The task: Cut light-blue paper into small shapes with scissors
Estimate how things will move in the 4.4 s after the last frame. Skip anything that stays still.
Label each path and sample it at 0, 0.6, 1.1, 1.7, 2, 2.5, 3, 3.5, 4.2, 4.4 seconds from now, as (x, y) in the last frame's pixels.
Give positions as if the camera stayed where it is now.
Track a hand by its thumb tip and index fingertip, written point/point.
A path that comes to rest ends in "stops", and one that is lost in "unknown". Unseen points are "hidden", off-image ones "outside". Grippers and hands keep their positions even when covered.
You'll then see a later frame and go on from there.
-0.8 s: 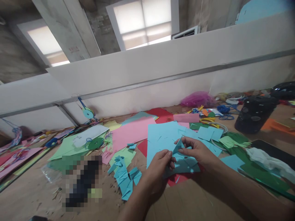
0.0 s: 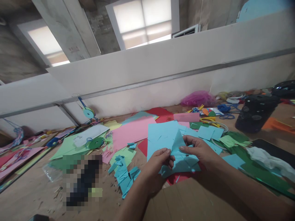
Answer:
small folded light-blue paper: (177, 145) (178, 145) (179, 147) (181, 147) (177, 146) (181, 151) (177, 146) (177, 146) (180, 147) (181, 146)
left hand: (172, 149)/(173, 158) (175, 151)/(173, 160) (173, 149)/(172, 161) (174, 150)/(172, 161) (170, 148)/(169, 158) (178, 152)/(176, 162) (172, 148)/(171, 158) (173, 149)/(171, 159) (174, 151)/(173, 161) (171, 147)/(175, 159)
right hand: (180, 148)/(181, 147) (179, 148)/(179, 147) (178, 148)/(176, 147) (181, 147)/(178, 145) (180, 149)/(174, 141) (179, 146)/(179, 143) (178, 146)/(185, 148) (178, 147)/(185, 148) (177, 147)/(178, 149) (180, 143)/(182, 145)

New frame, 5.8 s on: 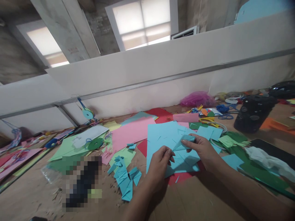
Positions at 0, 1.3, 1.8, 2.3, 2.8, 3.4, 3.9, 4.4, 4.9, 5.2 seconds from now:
small folded light-blue paper: (183, 143) (182, 145) (178, 147) (181, 151) (184, 144) (191, 137) (184, 144) (183, 148) (180, 146) (179, 147)
left hand: (171, 150)/(174, 157) (174, 151)/(175, 158) (177, 153)/(173, 159) (179, 155)/(174, 161) (172, 148)/(174, 159) (172, 150)/(173, 156) (176, 151)/(175, 158) (176, 154)/(174, 160) (175, 152)/(175, 157) (178, 150)/(175, 156)
right hand: (182, 140)/(185, 143) (179, 145)/(183, 147) (176, 151)/(178, 153) (181, 141)/(184, 144) (180, 143)/(186, 148) (185, 138)/(189, 143) (179, 146)/(184, 150) (183, 140)/(185, 144) (178, 148)/(182, 150) (178, 148)/(181, 151)

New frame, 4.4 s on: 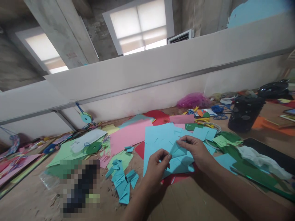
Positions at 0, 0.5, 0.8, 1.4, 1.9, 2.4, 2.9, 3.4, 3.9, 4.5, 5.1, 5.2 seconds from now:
small folded light-blue paper: (177, 150) (175, 148) (174, 148) (170, 149) (170, 150) (172, 153) (173, 155) (174, 155) (175, 157) stops
pink-handled scissors: hidden hidden hidden (188, 141) (189, 139) (196, 144) (193, 151) (188, 154) (188, 158) stops
left hand: (171, 155)/(170, 161) (170, 154)/(170, 159) (172, 152)/(170, 157) (171, 151)/(166, 156) (168, 151)/(163, 157) (171, 155)/(165, 159) (172, 156)/(167, 161) (173, 156)/(168, 161) stops
right hand: (177, 142)/(180, 146) (173, 149)/(177, 152) (172, 149)/(176, 153) (195, 145)/(189, 143) (194, 139)/(193, 140) (198, 149)/(191, 142) (191, 154)/(186, 152) (188, 153)/(184, 158) (187, 155)/(186, 164) stops

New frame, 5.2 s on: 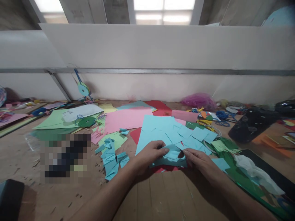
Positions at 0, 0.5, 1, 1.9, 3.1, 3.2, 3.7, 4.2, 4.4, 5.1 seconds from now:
small folded light-blue paper: (173, 151) (173, 152) (174, 154) (175, 155) (175, 156) (175, 156) (173, 151) (170, 141) (171, 141) (177, 140)
pink-handled scissors: (184, 155) (185, 155) (185, 156) (184, 155) (184, 154) (184, 154) (188, 145) hidden hidden hidden
left hand: (171, 151)/(164, 154) (172, 152)/(166, 155) (174, 153)/(167, 157) (175, 156)/(167, 158) (174, 156)/(168, 159) (174, 157)/(168, 159) (172, 151)/(165, 155) (170, 143)/(164, 147) (168, 141)/(164, 149) (166, 145)/(166, 150)
right hand: (184, 151)/(181, 160) (183, 151)/(182, 161) (183, 152)/(186, 163) (182, 152)/(185, 162) (182, 152)/(185, 163) (182, 152)/(185, 163) (188, 147)/(185, 146) (172, 140)/(175, 146) (170, 139)/(175, 143) (180, 137)/(183, 143)

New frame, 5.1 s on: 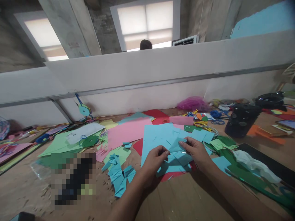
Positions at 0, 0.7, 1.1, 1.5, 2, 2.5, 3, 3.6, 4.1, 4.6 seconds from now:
right hand: (179, 142)/(184, 147) (179, 142)/(184, 148) (175, 146)/(177, 149) (175, 149)/(177, 152) (175, 148)/(178, 152) (174, 149)/(177, 152) (174, 150)/(176, 153) (174, 149)/(176, 152) (176, 145)/(179, 148) (176, 145)/(179, 148)

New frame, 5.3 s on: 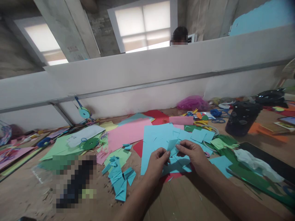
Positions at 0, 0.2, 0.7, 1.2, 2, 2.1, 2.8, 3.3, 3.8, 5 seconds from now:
small folded light-blue paper: (173, 147) (175, 148) (176, 153) (175, 156) (175, 155) (176, 154) (171, 147) (169, 147) (171, 149) (174, 153)
left hand: (172, 152)/(169, 159) (173, 153)/(169, 160) (174, 156)/(170, 162) (176, 160)/(171, 164) (170, 155)/(173, 152) (172, 157)/(175, 150) (173, 153)/(172, 154) (172, 152)/(169, 155) (171, 152)/(171, 156) (165, 145)/(170, 153)
right hand: (176, 145)/(178, 149) (175, 147)/(177, 151) (173, 151)/(173, 149) (173, 151)/(175, 154) (173, 148)/(180, 153) (175, 147)/(180, 152) (173, 149)/(179, 153) (175, 146)/(177, 153) (179, 148)/(171, 143) (181, 151)/(174, 151)

